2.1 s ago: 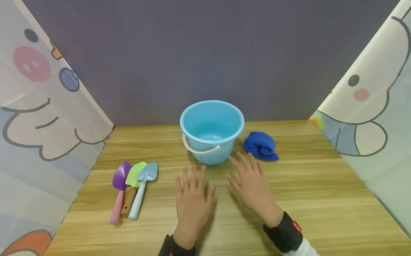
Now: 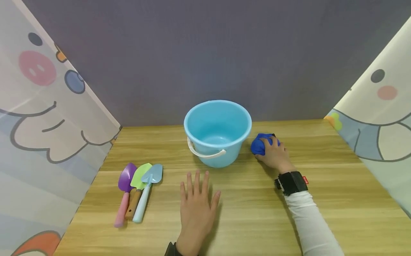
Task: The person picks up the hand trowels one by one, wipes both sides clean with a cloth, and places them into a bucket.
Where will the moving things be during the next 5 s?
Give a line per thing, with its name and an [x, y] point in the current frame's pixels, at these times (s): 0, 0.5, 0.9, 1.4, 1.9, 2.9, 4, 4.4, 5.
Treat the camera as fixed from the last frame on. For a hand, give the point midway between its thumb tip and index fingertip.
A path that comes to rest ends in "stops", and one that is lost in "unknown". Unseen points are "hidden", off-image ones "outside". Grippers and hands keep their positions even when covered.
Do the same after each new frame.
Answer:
light blue hand trowel: [148, 187] [148, 187] [148, 187] [149, 186] [153, 188] [147, 176] [194, 131] [210, 129] [216, 135]
left hand: [214, 185] [207, 190] [155, 186] [142, 199] [147, 201] [141, 190] [188, 145] [202, 141] [209, 144]

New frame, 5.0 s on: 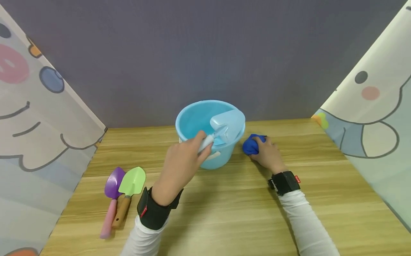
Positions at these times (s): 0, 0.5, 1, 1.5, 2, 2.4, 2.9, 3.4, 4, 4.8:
dark blue cloth: [254, 144] [255, 144] [265, 128] [270, 115] [248, 117] [230, 119] [226, 119] [230, 122] [231, 123] [232, 126]
right hand: [254, 147] [256, 142] [268, 126] [272, 114] [246, 120] [227, 125] [224, 124] [226, 122] stops

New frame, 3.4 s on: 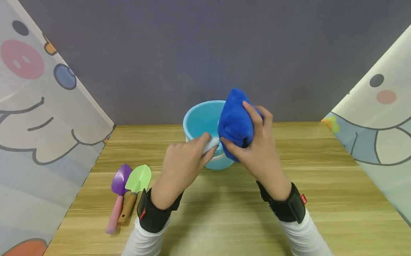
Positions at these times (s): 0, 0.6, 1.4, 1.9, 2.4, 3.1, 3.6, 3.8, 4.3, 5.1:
dark blue cloth: [238, 123] [239, 124] [240, 127] [241, 127] [245, 126] [250, 124] [258, 121] [258, 120] [261, 119] [265, 117]
right hand: [234, 123] [234, 125] [236, 125] [239, 123] [243, 121] [249, 118] [258, 115] [258, 115] [261, 114] [265, 111]

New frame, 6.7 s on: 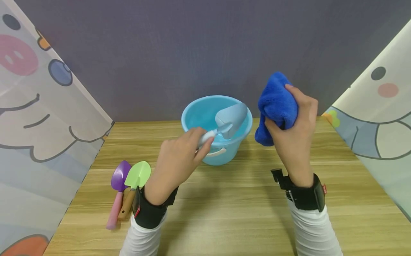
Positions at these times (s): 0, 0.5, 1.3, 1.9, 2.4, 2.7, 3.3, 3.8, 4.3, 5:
light blue hand trowel: [217, 132] [212, 129] [212, 129] [209, 128] [208, 133] stops
dark blue cloth: [277, 107] [285, 106] [288, 108] [240, 126] [234, 127] stops
right hand: [281, 101] [288, 100] [294, 108] [235, 131] [223, 137] [220, 139] [217, 141] [217, 141] stops

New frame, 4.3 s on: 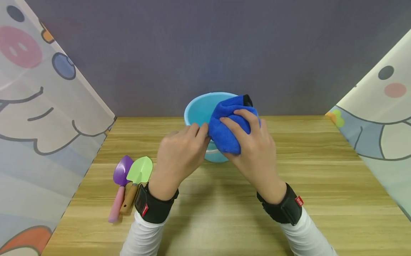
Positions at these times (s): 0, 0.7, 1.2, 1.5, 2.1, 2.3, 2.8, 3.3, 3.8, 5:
dark blue cloth: [233, 124] [234, 124] [238, 122] [239, 122] [241, 121] [243, 120] [245, 118] [248, 117] stops
right hand: [220, 135] [221, 136] [226, 132] [227, 132] [230, 130] [232, 129] [234, 127] [237, 124] [241, 122] [241, 123]

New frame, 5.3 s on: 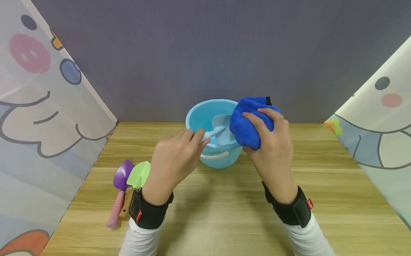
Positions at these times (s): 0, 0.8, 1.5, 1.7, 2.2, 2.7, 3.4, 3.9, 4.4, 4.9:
dark blue cloth: [254, 122] [260, 119] [275, 115] [274, 115] [257, 123] [246, 129] [235, 133] stops
right hand: [245, 128] [253, 123] [269, 116] [267, 116] [246, 129] [234, 137] [224, 144] stops

